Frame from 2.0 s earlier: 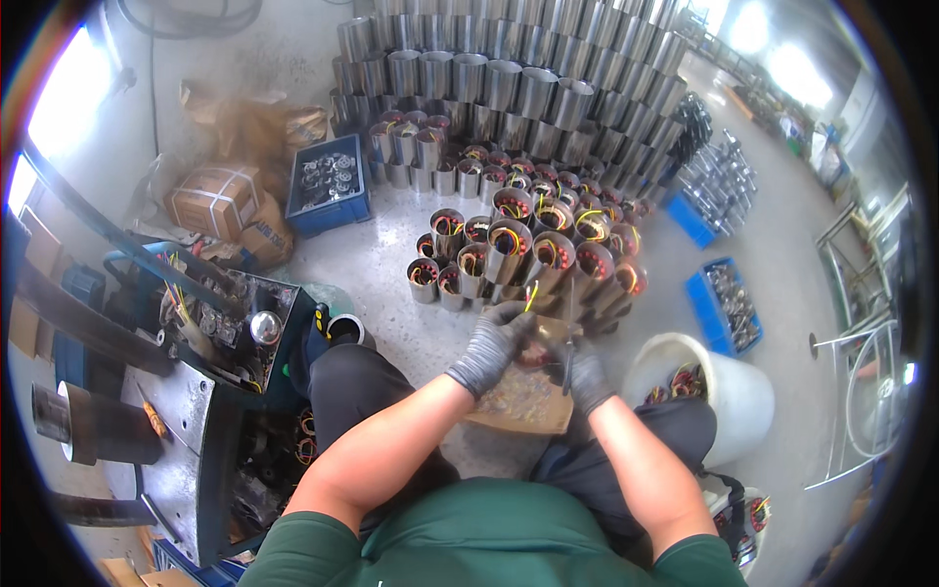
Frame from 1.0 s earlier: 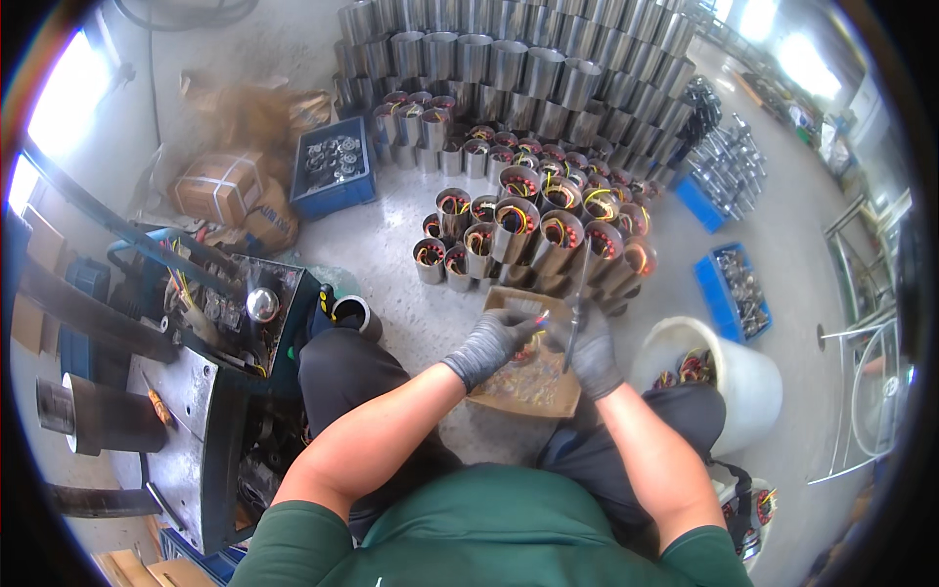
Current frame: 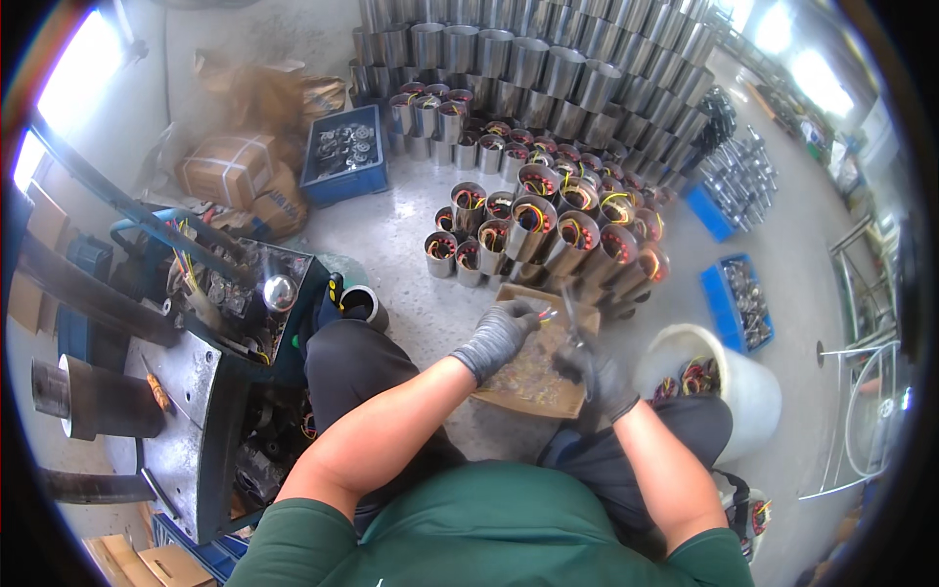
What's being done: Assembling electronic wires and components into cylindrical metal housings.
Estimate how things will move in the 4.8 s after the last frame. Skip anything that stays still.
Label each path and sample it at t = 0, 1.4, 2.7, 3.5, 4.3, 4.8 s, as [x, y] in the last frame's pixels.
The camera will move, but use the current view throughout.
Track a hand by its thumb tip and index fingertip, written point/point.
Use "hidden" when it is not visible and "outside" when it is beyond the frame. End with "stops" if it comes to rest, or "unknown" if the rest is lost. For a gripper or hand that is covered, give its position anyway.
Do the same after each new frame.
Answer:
metal scissors: [575, 338] [558, 359] [613, 318] hidden hidden hidden
motor stator with colored wires: [534, 320] [525, 342] [488, 290] hidden hidden hidden
left hand: [539, 319]/[537, 320] [538, 337]/[537, 338] [491, 262]/[494, 253] [290, 430]/[297, 429] [281, 357]/[279, 345] [490, 222]/[493, 206]
right hand: [564, 345]/[560, 332] [558, 355]/[549, 362] [602, 335]/[600, 330] [669, 351]/[669, 339] [625, 407]/[634, 404] [668, 356]/[669, 355]

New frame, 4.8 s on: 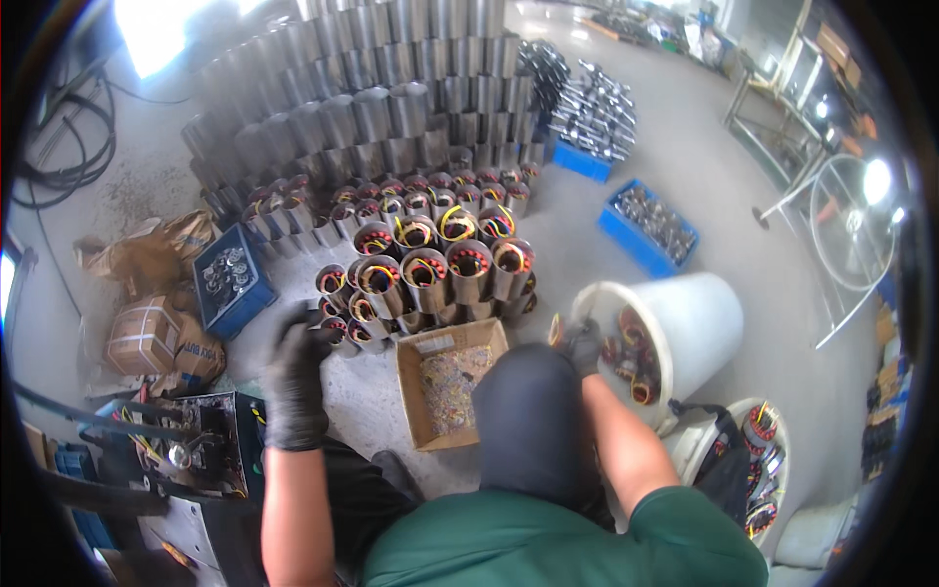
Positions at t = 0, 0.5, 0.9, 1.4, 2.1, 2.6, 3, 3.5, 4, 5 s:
metal scissors: hidden [511, 247] [449, 363] [495, 335] [472, 346] [474, 397] [450, 401] [437, 395] [463, 415] [462, 394]
motor stator with colored wires: [565, 336] [467, 306] [427, 352] [467, 351] [453, 341] [431, 401] [401, 400] [420, 423] [431, 416] [418, 421]
left hand: [303, 329]/[306, 309] [412, 356]/[412, 340] [440, 358]/[435, 344] [413, 367]/[407, 349] [412, 351]/[415, 343] [400, 361]/[407, 355] [393, 379]/[400, 377] [415, 388]/[421, 390] [430, 395]/[434, 392] [416, 384]/[420, 383]
right hand: [579, 321]/[580, 320] [483, 292]/[486, 260] [429, 358]/[428, 340] [469, 354]/[471, 314] [455, 369]/[460, 335] [450, 398]/[446, 384] [443, 412]/[438, 404] [439, 412]/[436, 413] [457, 420]/[448, 417] [456, 403]/[453, 402]

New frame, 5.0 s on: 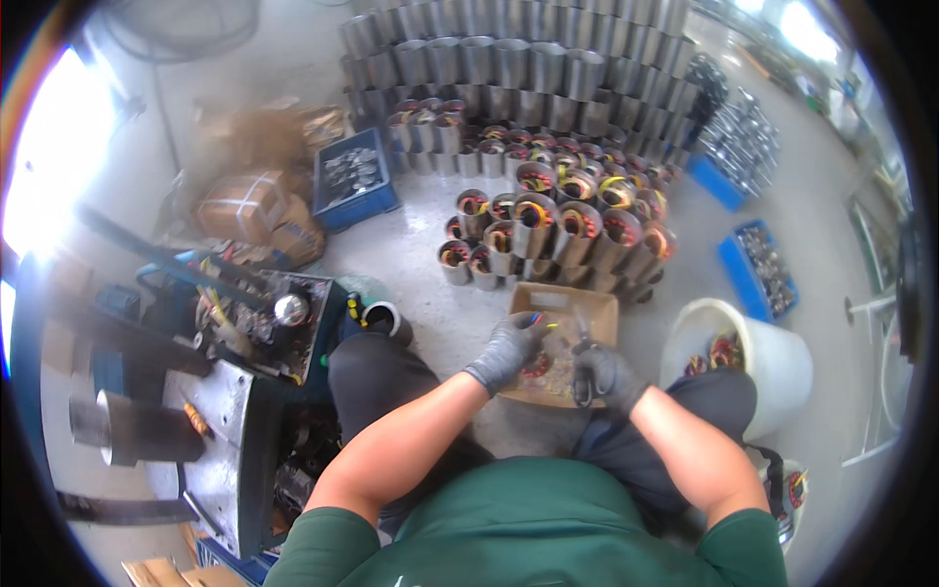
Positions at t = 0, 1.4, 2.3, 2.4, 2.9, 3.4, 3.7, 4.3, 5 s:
metal scissors: [584, 352] hidden hidden hidden hidden [679, 203] [577, 290] [559, 319] [590, 323]
motor stator with colored wires: hidden hidden hidden hidden hidden [621, 221] [525, 282] [518, 321] [557, 322]
left hand: [549, 324]/[551, 326] [356, 419]/[355, 415] [321, 306]/[322, 296] [338, 280]/[338, 266] [527, 279]/[526, 269] [541, 281]/[547, 263] [531, 270]/[550, 271] [523, 302]/[543, 308] [553, 343]/[552, 315]
right hand: [575, 359]/[571, 356] [717, 349]/[726, 345] [688, 360]/[695, 360] [690, 363]/[696, 363] [667, 374]/[676, 375] [681, 212]/[684, 215] [573, 279]/[591, 249] [541, 321]/[559, 298] [563, 324]/[579, 301]

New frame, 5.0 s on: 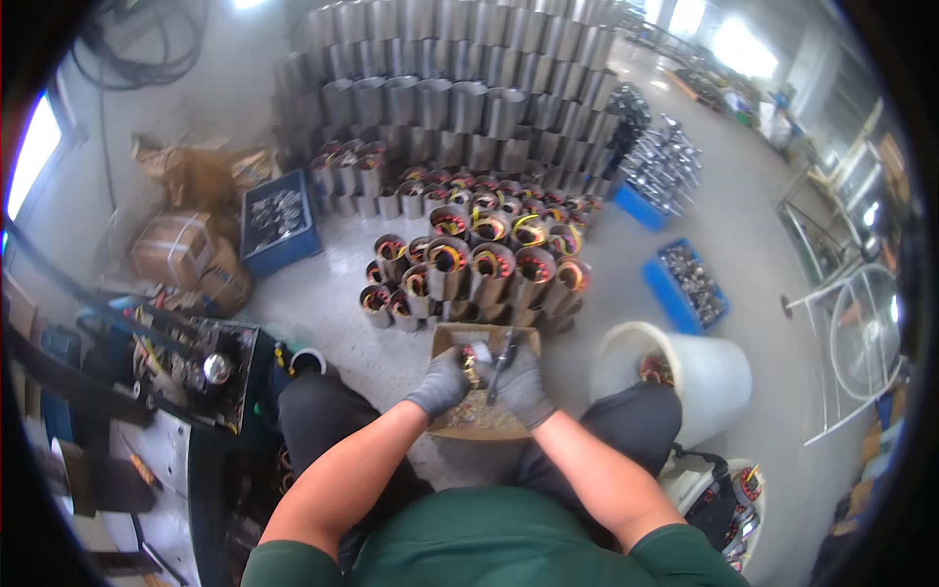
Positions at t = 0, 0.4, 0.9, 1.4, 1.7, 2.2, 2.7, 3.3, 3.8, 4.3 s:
metal scissors: [503, 360] [521, 358] [549, 342] [484, 358] [484, 363] [484, 371] [521, 342] [537, 338] [519, 342] [529, 351]
motor stator with colored wires: [475, 358] [491, 351] [486, 357] [481, 363] [492, 359] [495, 362] [488, 360] [490, 347] [491, 350] [496, 357]
left hand: [471, 380]/[468, 353] [468, 353]/[457, 324] [458, 334]/[457, 326] [411, 291]/[409, 283] [416, 303]/[414, 299] [414, 316]/[412, 312] [442, 326]/[440, 316] [495, 369]/[486, 352] [500, 374]/[490, 357] [471, 356]/[467, 345]
right hand: [476, 362]/[490, 340] [492, 358]/[497, 336] [527, 341]/[536, 328] [488, 370]/[493, 359] [493, 365]/[499, 359] [490, 368]/[490, 360] [502, 349]/[496, 336] [515, 356]/[516, 330] [487, 359]/[485, 334] [503, 348]/[493, 340]

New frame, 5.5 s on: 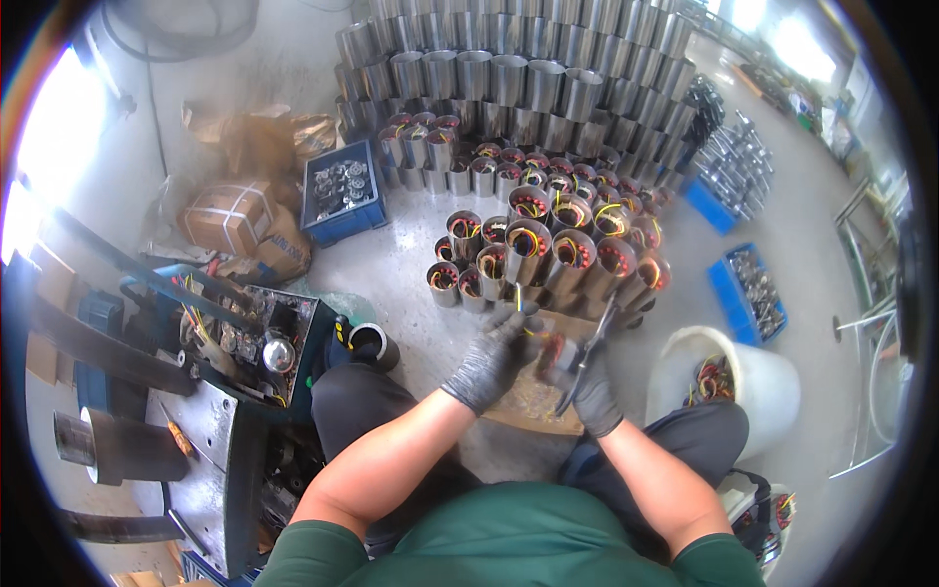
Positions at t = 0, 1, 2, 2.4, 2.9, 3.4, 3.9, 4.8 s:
metal scissors: [588, 352] [588, 342] [580, 351] [566, 370] [544, 374] [550, 387] [545, 392] [659, 309]
motor stator with colored wires: [559, 357] [569, 372] [559, 366] [518, 376] [512, 377] [510, 391] [507, 383] [365, 308]
left hand: [524, 320]/[529, 308] [548, 372]/[546, 379] [536, 359]/[539, 362] [527, 354]/[528, 361] [528, 359]/[527, 364] [528, 365]/[528, 369] [526, 367]/[525, 365] [378, 326]/[377, 326]
right hand: [550, 370]/[573, 337] [568, 358]/[572, 336] [552, 359]/[562, 342] [550, 377]/[546, 366] [536, 399]/[537, 382] [541, 399]/[537, 393] [533, 405]/[531, 398] [661, 312]/[645, 313]

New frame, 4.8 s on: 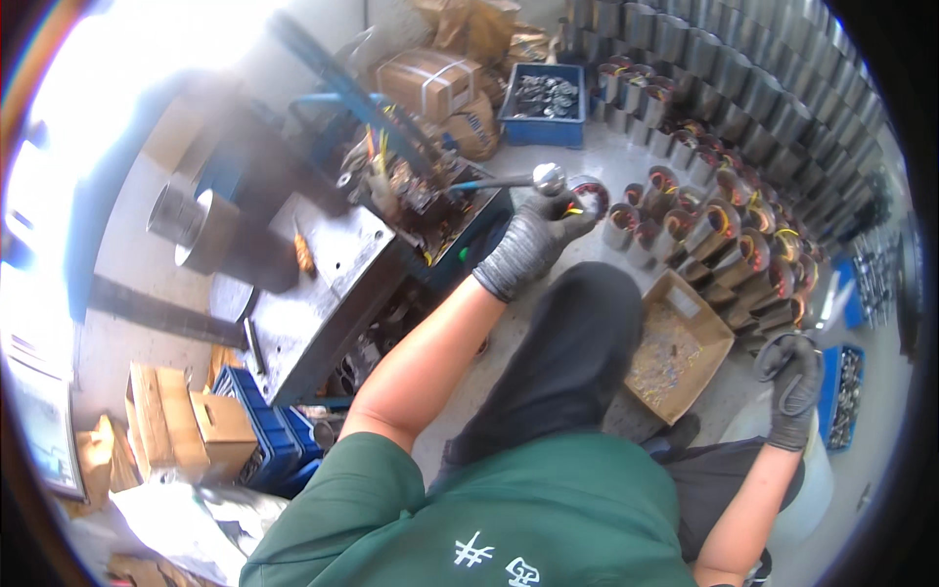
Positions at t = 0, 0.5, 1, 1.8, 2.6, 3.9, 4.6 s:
metal scissors: [804, 338] [864, 387] [730, 451] [750, 439] [832, 317] [755, 335] [748, 341]
motor stator with colored wires: [585, 200] [416, 318] hidden hidden hidden hidden hidden
motor stator with colored wires: hidden hidden hidden [766, 446] [815, 313] [714, 317] [712, 334]
left hand: [592, 220]/[587, 221] [436, 323]/[435, 314] [434, 312]/[440, 314] [474, 263]/[478, 264] [731, 320]/[741, 274] [712, 311]/[723, 279] [707, 315]/[712, 298]
right hand: [805, 340]/[792, 335] [862, 380]/[859, 366] [729, 448]/[733, 455] [754, 438]/[757, 444] [806, 309]/[823, 303] [732, 325]/[732, 305] [724, 337]/[733, 324]

